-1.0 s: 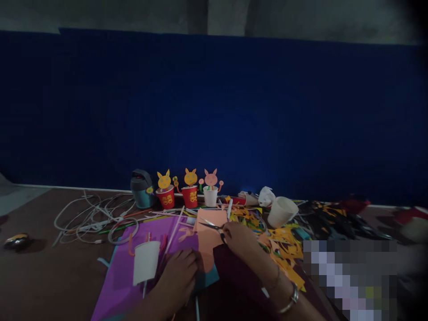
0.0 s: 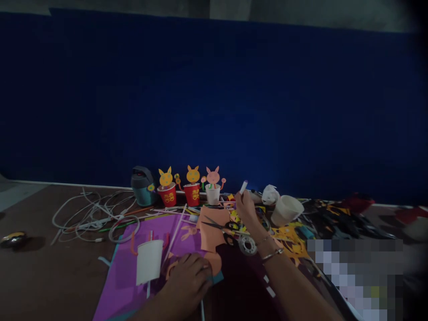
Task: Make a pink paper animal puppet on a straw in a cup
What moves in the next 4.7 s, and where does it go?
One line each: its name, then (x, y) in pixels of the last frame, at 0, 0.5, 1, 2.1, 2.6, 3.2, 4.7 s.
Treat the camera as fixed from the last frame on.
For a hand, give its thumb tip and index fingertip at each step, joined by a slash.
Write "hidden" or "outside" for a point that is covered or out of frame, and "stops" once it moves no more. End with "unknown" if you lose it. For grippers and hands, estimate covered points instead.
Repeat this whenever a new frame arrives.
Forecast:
white marker with purple end: (243, 189) (224, 203) (240, 216) (228, 244) (226, 252) stops
left hand: (210, 281)/(214, 276) (209, 280)/(214, 276) (207, 280)/(210, 278) (207, 282)/(207, 281) stops
right hand: (238, 194)/(236, 194) (225, 206)/(222, 208) (228, 216)/(231, 218) (219, 242)/(219, 245) (216, 253)/(219, 257) (217, 256)/(218, 259) (219, 257)/(223, 258)

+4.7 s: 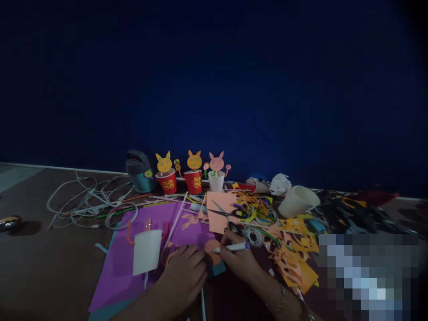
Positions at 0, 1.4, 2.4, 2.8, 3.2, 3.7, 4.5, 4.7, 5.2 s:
right hand: (221, 249)/(225, 251) (227, 242)/(228, 247) (227, 241)/(228, 244) (230, 242)/(230, 245) (229, 243)/(231, 247) (229, 245)/(230, 248) (224, 237)/(226, 243) (219, 242)/(225, 247) (219, 244)/(226, 251)

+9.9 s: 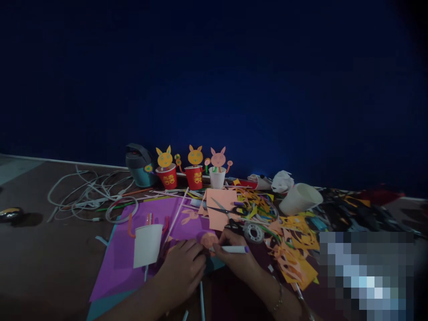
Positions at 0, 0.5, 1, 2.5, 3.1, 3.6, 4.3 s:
white marker with purple end: (231, 249) (232, 249) (237, 241) (234, 246) stops
right hand: (215, 244)/(221, 249) (216, 244)/(222, 249) (220, 234)/(227, 240) (218, 240)/(227, 247) stops

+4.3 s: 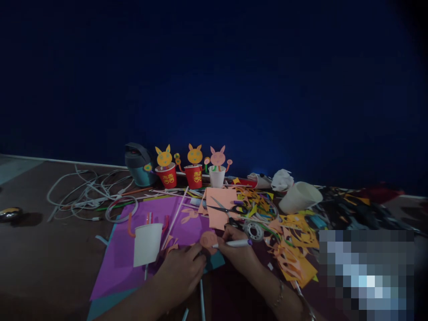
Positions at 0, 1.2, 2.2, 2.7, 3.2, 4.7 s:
white marker with purple end: (234, 243) (233, 244) (232, 243) (235, 240) (240, 236) (237, 241)
right hand: (219, 240)/(226, 244) (218, 240)/(226, 246) (218, 239)/(225, 245) (220, 232)/(227, 240) (223, 228)/(229, 236) (225, 240)/(231, 243)

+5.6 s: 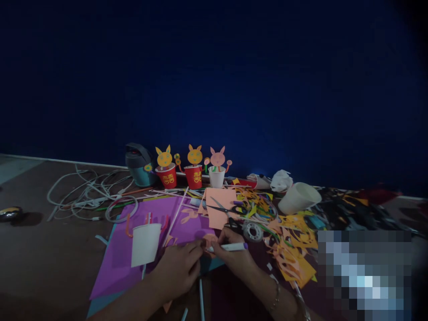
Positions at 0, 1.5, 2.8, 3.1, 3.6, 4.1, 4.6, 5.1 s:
white marker with purple end: (229, 247) (238, 236) (234, 241) stops
right hand: (213, 242)/(221, 248) (223, 228)/(231, 238) (222, 237)/(228, 242) stops

